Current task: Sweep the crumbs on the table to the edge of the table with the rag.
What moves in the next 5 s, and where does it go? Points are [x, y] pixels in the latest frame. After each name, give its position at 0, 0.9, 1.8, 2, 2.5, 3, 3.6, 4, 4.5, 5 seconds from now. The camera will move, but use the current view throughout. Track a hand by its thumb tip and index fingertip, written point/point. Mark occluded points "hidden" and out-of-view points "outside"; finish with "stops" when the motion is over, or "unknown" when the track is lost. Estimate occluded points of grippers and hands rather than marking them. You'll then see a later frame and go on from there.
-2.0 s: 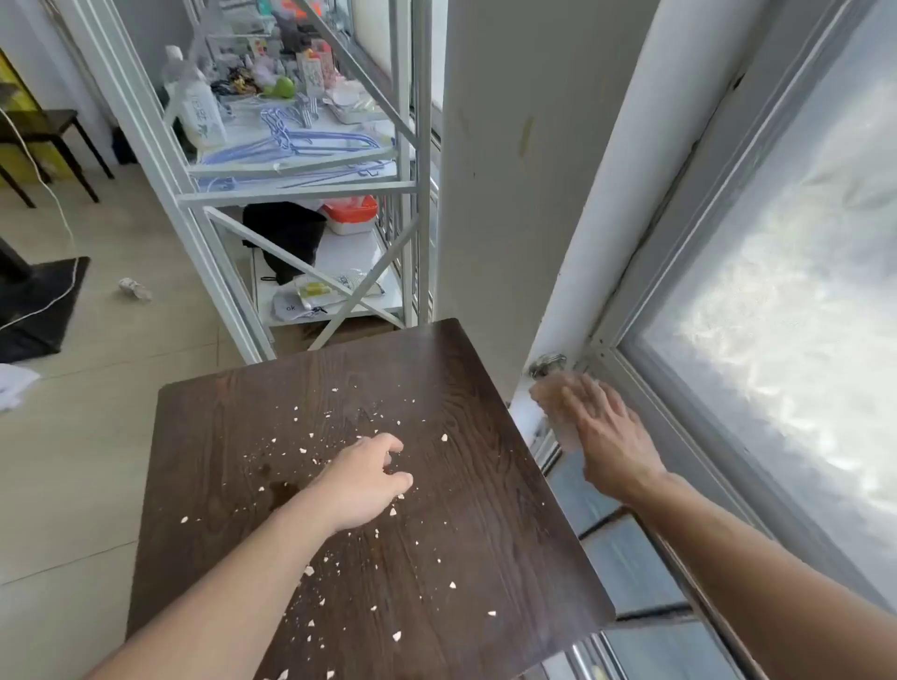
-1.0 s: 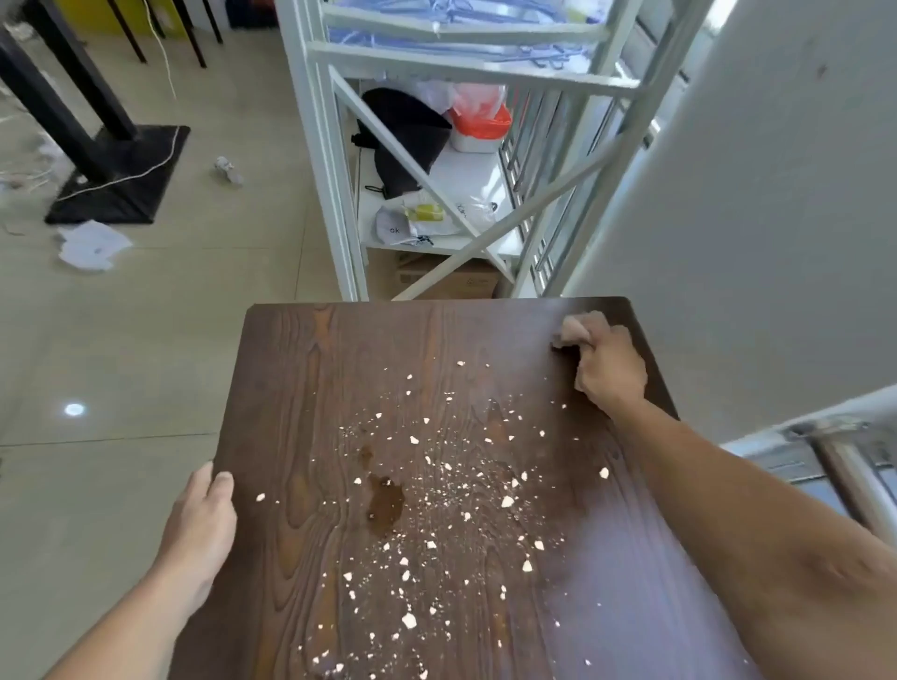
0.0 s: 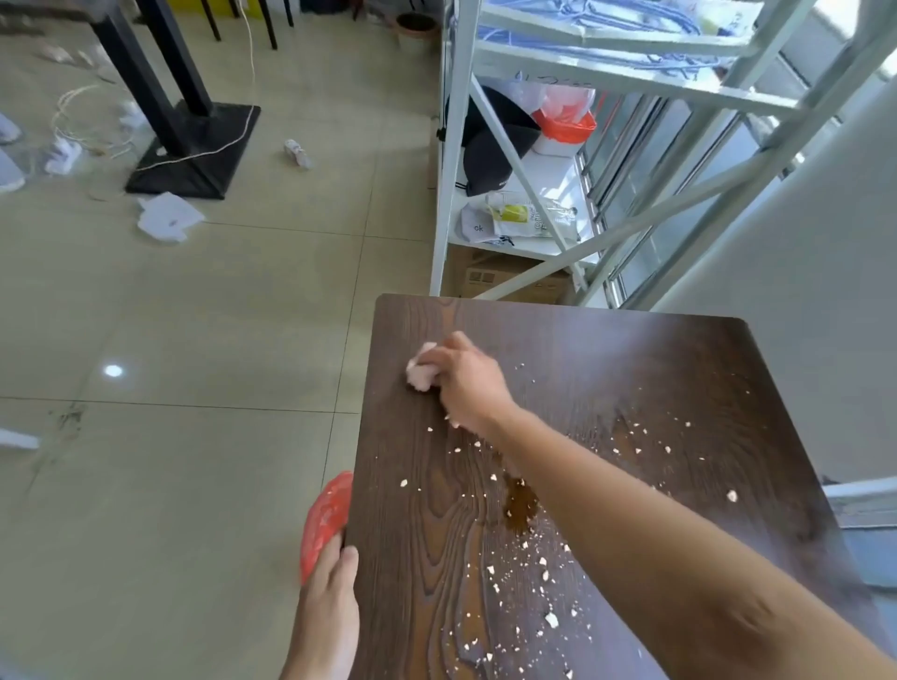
pinkish-beige rag: [425, 369] [574, 424] [535, 500] [664, 523] [530, 552] outside outside outside outside [397, 622]
pale crumbs: [540, 533] [513, 529] [483, 542] [494, 543] [459, 526] [450, 526] [450, 526] [400, 542] [409, 583] [455, 573]
left hand: [348, 548]/[370, 505] [349, 570]/[340, 553] [345, 635]/[328, 607] [345, 640]/[330, 609] [336, 670]/[331, 628] [343, 672]/[332, 625] outside/[290, 635] outside/[269, 636] [286, 658]/[330, 628] [327, 644]/[378, 651]
right hand: [447, 376]/[417, 373] [592, 447]/[562, 428] [559, 526]/[522, 506] [696, 553]/[666, 558] [554, 584]/[526, 543] outside outside/[573, 674] outside outside [417, 635]/[439, 596]

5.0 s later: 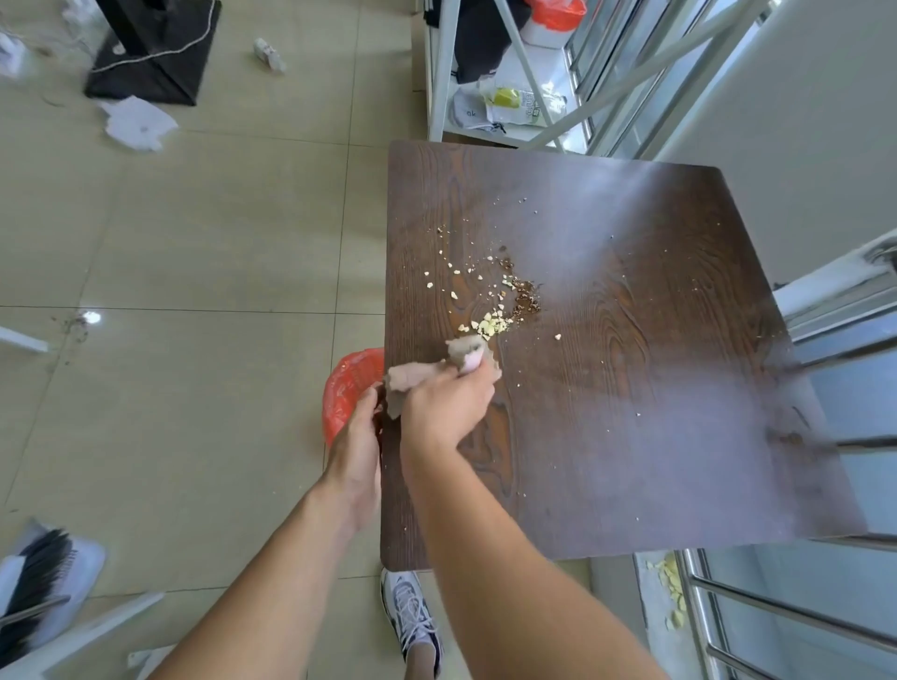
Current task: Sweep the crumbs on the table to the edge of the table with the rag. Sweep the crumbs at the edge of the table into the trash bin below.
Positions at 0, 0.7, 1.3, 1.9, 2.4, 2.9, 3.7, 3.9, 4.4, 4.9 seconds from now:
pinkish-beige rag: [437, 370] [542, 302] [577, 196] [422, 276] [556, 346] [400, 325] [463, 309] [481, 386] [348, 329] [392, 290]
pale crumbs: [486, 314] [485, 319] [438, 333] [437, 335] [437, 333] [399, 344] [371, 410] stops
left hand: [383, 386]/[426, 381] [375, 445]/[385, 433] [371, 448]/[397, 431] [374, 444]/[401, 428] [374, 426]/[383, 423] [375, 440]/[376, 428] [375, 434]/[398, 423] [377, 440]/[383, 424] [374, 439]/[396, 429] [371, 447]/[400, 433]
right hand: [455, 374]/[469, 353] [555, 286]/[539, 279] [577, 178]/[562, 175] [426, 267]/[400, 282] [562, 322]/[540, 324] [403, 304]/[385, 288] [489, 290]/[453, 269] [501, 363]/[478, 348] [363, 348]/[348, 330] [403, 268]/[394, 259]

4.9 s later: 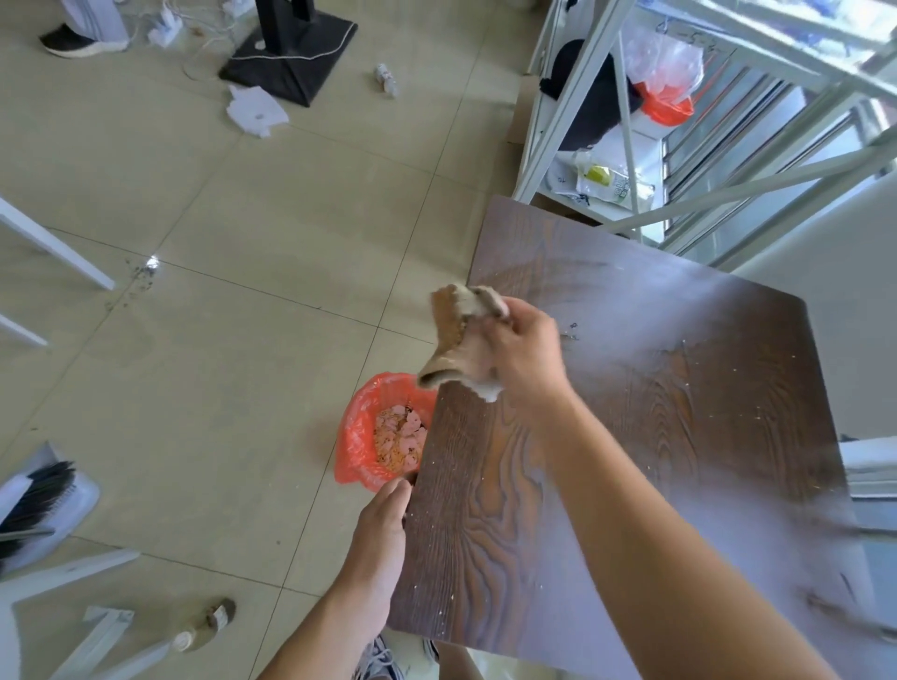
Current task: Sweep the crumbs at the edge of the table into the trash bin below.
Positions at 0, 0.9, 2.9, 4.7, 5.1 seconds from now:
pinkish-beige rag: [465, 341] [564, 341] [650, 286] [835, 489] [516, 401]
left hand: [399, 486]/[430, 479] [409, 454]/[411, 450] [431, 383]/[437, 380] [415, 436]/[447, 442] [424, 442]/[453, 443]
right hand: [483, 324]/[476, 312] [589, 370]/[579, 353] [664, 319]/[660, 286] [834, 543]/[827, 497] [536, 453]/[522, 404]

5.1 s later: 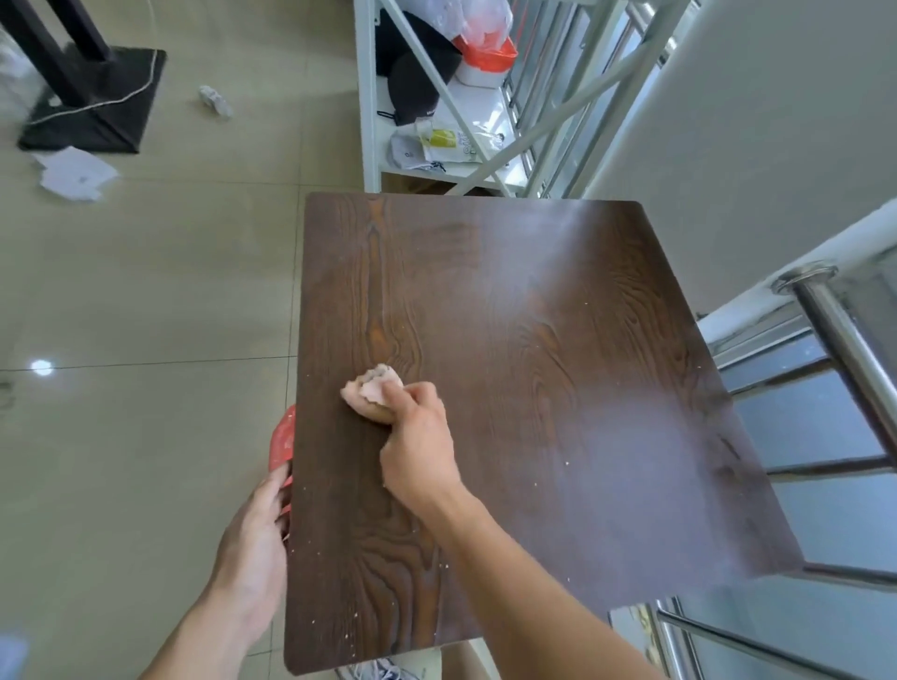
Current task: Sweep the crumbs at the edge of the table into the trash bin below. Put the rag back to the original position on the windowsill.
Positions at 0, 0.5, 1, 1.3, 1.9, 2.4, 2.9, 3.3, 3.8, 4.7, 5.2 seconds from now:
pinkish-beige rag: [373, 394] [484, 464] [553, 524] [353, 591] [342, 380] [436, 416] [204, 392] [223, 401] [245, 382] [689, 424] outside
left hand: [283, 472]/[315, 462] [270, 525]/[308, 512] [260, 522]/[306, 504] [255, 518]/[307, 505] [250, 520]/[305, 509] [254, 520]/[308, 506] [247, 521]/[297, 504] [243, 521]/[293, 507] [246, 519]/[290, 509] [491, 439]/[496, 450] [693, 472]/[666, 454]
right hand: [406, 438]/[383, 395] [476, 520]/[471, 462] [536, 589]/[553, 527] [312, 620]/[370, 576] [334, 371]/[374, 363] [413, 428]/[438, 398] [220, 411]/[216, 392] [241, 396]/[231, 381] [248, 374]/[252, 373] [694, 440]/[681, 424] outside

